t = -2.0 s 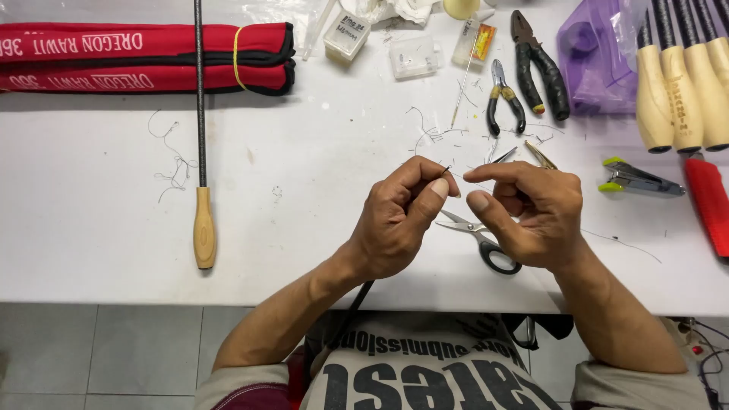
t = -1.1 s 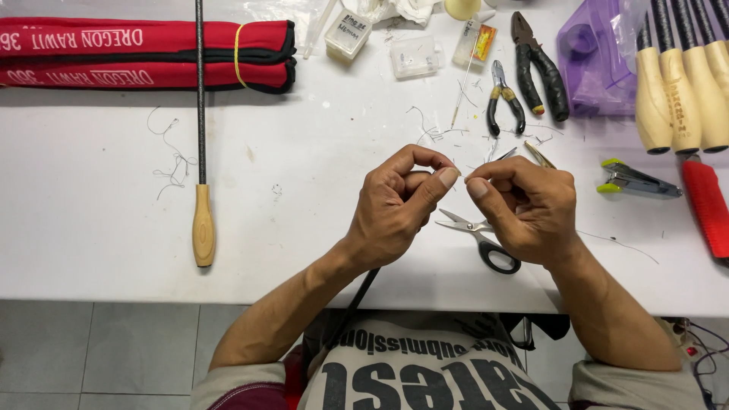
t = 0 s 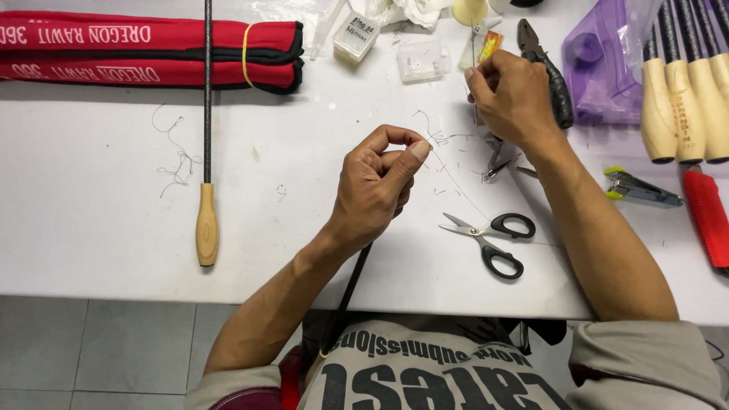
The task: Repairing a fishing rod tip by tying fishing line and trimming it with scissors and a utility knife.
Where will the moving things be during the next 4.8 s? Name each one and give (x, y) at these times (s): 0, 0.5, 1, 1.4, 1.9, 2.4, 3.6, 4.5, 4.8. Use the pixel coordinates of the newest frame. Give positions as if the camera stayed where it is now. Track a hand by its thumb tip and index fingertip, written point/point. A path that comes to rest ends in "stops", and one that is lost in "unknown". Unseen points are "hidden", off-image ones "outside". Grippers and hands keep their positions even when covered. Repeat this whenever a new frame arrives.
thin black fishing rod section: (363, 256) (367, 256) (365, 260) (365, 263) (366, 273) stops
thin metal needle tool: (474, 75) (455, 75) (452, 77) (462, 67) (496, 184) (484, 177) (457, 74) (493, 117) (499, 179)
left hand: (424, 149)/(420, 157) (428, 151)/(426, 158) (429, 152)/(427, 159) (431, 153)/(429, 162) (437, 162)/(437, 168) stops
right hand: (469, 70)/(476, 85) (457, 73)/(459, 79) (454, 74)/(457, 81) (466, 67)/(470, 69) (512, 190)/(523, 185) (496, 183)/(505, 182) (463, 73)/(467, 84) (508, 121)/(508, 129) (516, 183)/(523, 177)

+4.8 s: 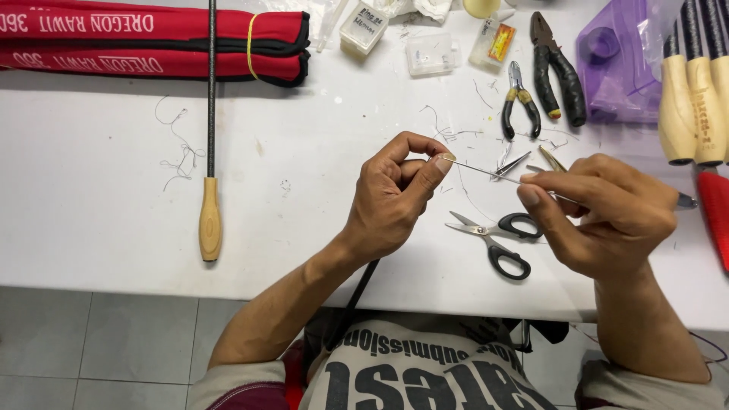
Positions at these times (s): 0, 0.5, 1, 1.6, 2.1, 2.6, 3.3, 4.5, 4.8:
thin metal needle tool: (510, 180) (502, 176) (507, 175) (484, 84) (456, 66) (492, 107) (515, 169) stops
left hand: (447, 161)/(445, 165) (446, 162)/(444, 165) (447, 161)/(444, 166) (445, 160)/(442, 166) (446, 161)/(442, 167) (445, 161)/(443, 166) (432, 169)/(434, 135) (436, 161)/(439, 135) (436, 160)/(439, 136)
right hand: (526, 183)/(534, 177) (516, 175)/(524, 173) (521, 175)/(529, 171) (491, 83)/(494, 89) (464, 65)/(467, 75) (506, 110)/(508, 117) (534, 175)/(540, 175) (526, 173)/(534, 175) (528, 171)/(535, 173)

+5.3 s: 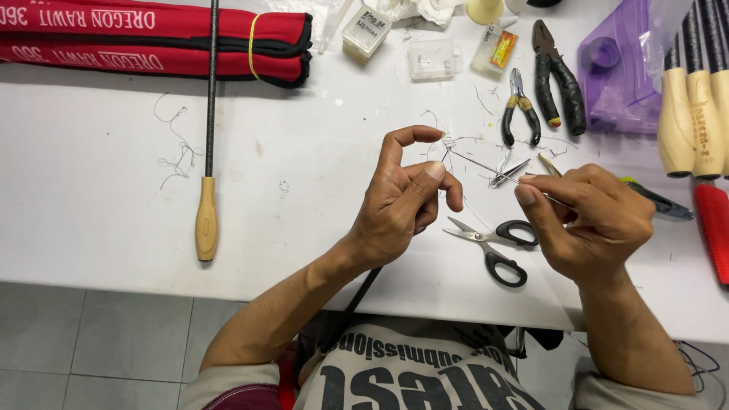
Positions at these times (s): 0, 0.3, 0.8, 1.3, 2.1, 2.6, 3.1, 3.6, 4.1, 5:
thin metal needle tool: (509, 179) (511, 179) (512, 180) (525, 106) (480, 89) (481, 98) stops
red utility knife: (713, 224) (713, 224) (713, 224) (713, 224) (713, 224) (713, 224) (713, 224) (725, 224) (689, 319) (507, 188)
left hand: (437, 167)/(441, 143) (437, 166)/(440, 143) (438, 167)/(441, 143) (438, 167)/(435, 169) (436, 171)/(434, 174) (438, 168)/(436, 171) (438, 166)/(437, 169) (445, 174)/(448, 176) (441, 172)/(451, 173) (444, 176)/(450, 179)
right hand: (523, 181)/(530, 184) (528, 180)/(531, 184) (528, 180)/(535, 184) (536, 118)/(534, 125) (477, 92)/(498, 107) (517, 269)/(523, 246) (611, 218)/(618, 209) (717, 251)/(711, 233) (676, 339)/(671, 280) (471, 194)/(497, 159)

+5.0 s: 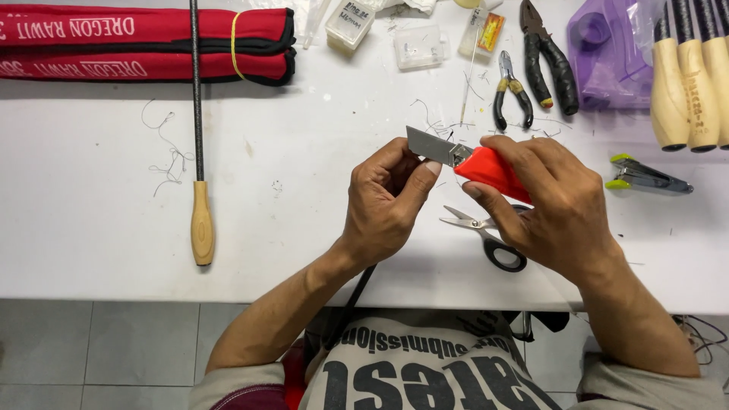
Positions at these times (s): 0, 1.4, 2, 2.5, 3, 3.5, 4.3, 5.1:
thin fishing line: (465, 198) (463, 186) stops
left hand: (436, 164)/(442, 167) (447, 163)/(437, 179) (447, 162)/(442, 174) (448, 163)/(435, 183) (448, 163)/(447, 169) (447, 163)/(443, 176) (448, 163)/(455, 162) (445, 163)/(449, 179)

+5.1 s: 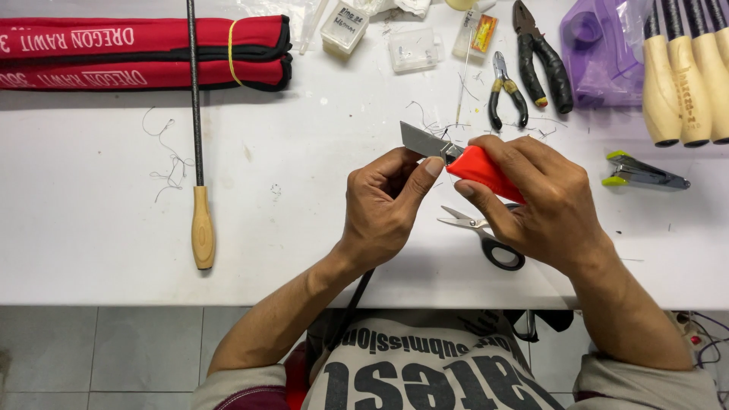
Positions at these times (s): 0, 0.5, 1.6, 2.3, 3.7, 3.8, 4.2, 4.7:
left hand: (436, 162)/(441, 178) (439, 163)/(444, 176) (440, 163)/(448, 179) (439, 163)/(445, 182) (438, 165)/(444, 186) (439, 167)/(452, 171) (440, 165)/(446, 185) (440, 163)/(422, 202)

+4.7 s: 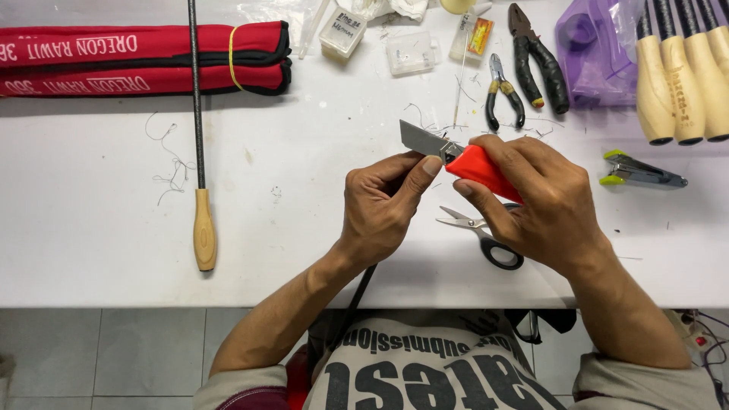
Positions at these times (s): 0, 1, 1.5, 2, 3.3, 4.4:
thin black fishing rod section: (367, 278) (367, 277) (367, 276) (371, 273) (370, 263) (376, 262)
red utility knife: (482, 170) (497, 118) (532, 178) (699, 197) outside outside
black-handled scissors: (486, 230) (486, 230) (486, 230) (486, 230) (468, 243) (471, 246)
thin fishing line: (448, 184) (460, 197) (464, 198) (471, 197) (471, 197) hidden
left hand: (435, 163)/(418, 202) (428, 166)/(436, 146) (427, 165)/(435, 147) (425, 163)/(435, 155) (415, 151)/(428, 140) (440, 144)/(450, 141)
right hand: (456, 179)/(478, 145) (441, 134)/(476, 106) (512, 192)/(508, 152) (678, 200)/(694, 173) (476, 275)/(475, 252) (458, 179)/(460, 125)

